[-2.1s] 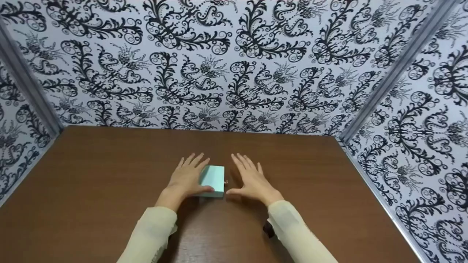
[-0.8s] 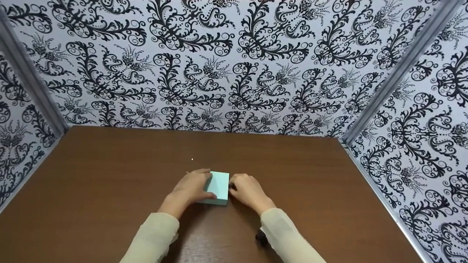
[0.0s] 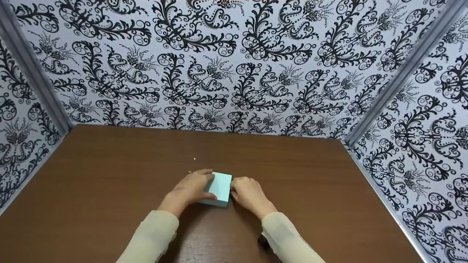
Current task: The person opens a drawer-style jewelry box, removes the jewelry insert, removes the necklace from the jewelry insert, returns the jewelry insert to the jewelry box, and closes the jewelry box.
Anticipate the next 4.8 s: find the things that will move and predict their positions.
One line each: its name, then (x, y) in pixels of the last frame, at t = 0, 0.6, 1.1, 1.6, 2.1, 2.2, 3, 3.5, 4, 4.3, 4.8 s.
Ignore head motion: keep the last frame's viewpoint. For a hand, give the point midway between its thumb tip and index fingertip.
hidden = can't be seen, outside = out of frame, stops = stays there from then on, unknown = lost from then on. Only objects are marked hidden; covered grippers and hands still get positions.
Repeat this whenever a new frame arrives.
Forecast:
right hand: (234, 194) (239, 195) (245, 196) (250, 197) (253, 198) (252, 198) (255, 200) (256, 199) (253, 189) (238, 193) (236, 194)

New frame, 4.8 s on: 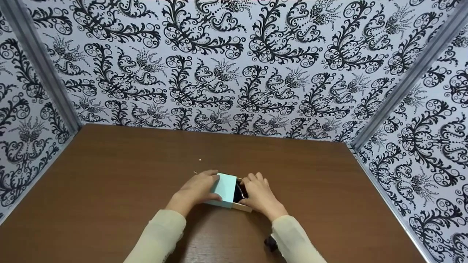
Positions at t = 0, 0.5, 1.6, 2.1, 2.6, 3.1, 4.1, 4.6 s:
mint green jewelry box sleeve: (223, 189) hidden (219, 198) stops
black square jewelry insert: (241, 191) (245, 191) (247, 177) (244, 175) (244, 177) (240, 172) (241, 181) (243, 190)
silver necklace: (241, 192) (242, 194) (248, 180) (245, 180) (246, 182) (242, 177) (246, 181) (258, 177)
right hand: (241, 195) (244, 187) (255, 170) (253, 165) (253, 165) (259, 162) (246, 169) (260, 158)

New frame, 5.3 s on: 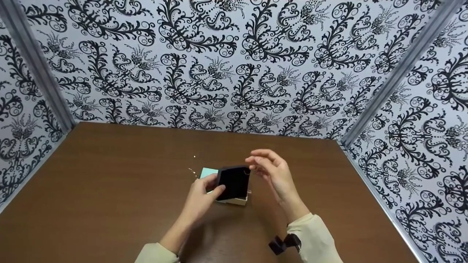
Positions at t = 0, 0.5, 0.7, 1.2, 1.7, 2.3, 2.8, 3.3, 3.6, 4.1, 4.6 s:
black square jewelry insert: (233, 183) (229, 180) (230, 180) (228, 180) (226, 182) (228, 186) (229, 190) (231, 192) stops
silver necklace: (247, 172) (243, 170) (244, 171) (240, 172) (239, 175) (247, 170) (255, 177) (262, 183) (266, 187) (271, 187) (277, 189)
left hand: (228, 183) (224, 181) (225, 181) (221, 180) (220, 181) (221, 186) (223, 191) stops
right hand: (256, 157) (253, 166) (251, 170) (245, 175) (242, 179) (249, 165) (268, 152) (283, 152) (279, 170) (283, 181) (284, 188)

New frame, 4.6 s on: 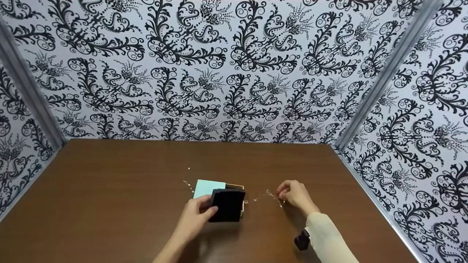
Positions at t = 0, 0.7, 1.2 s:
right hand: (281, 196) (280, 189) (259, 184)

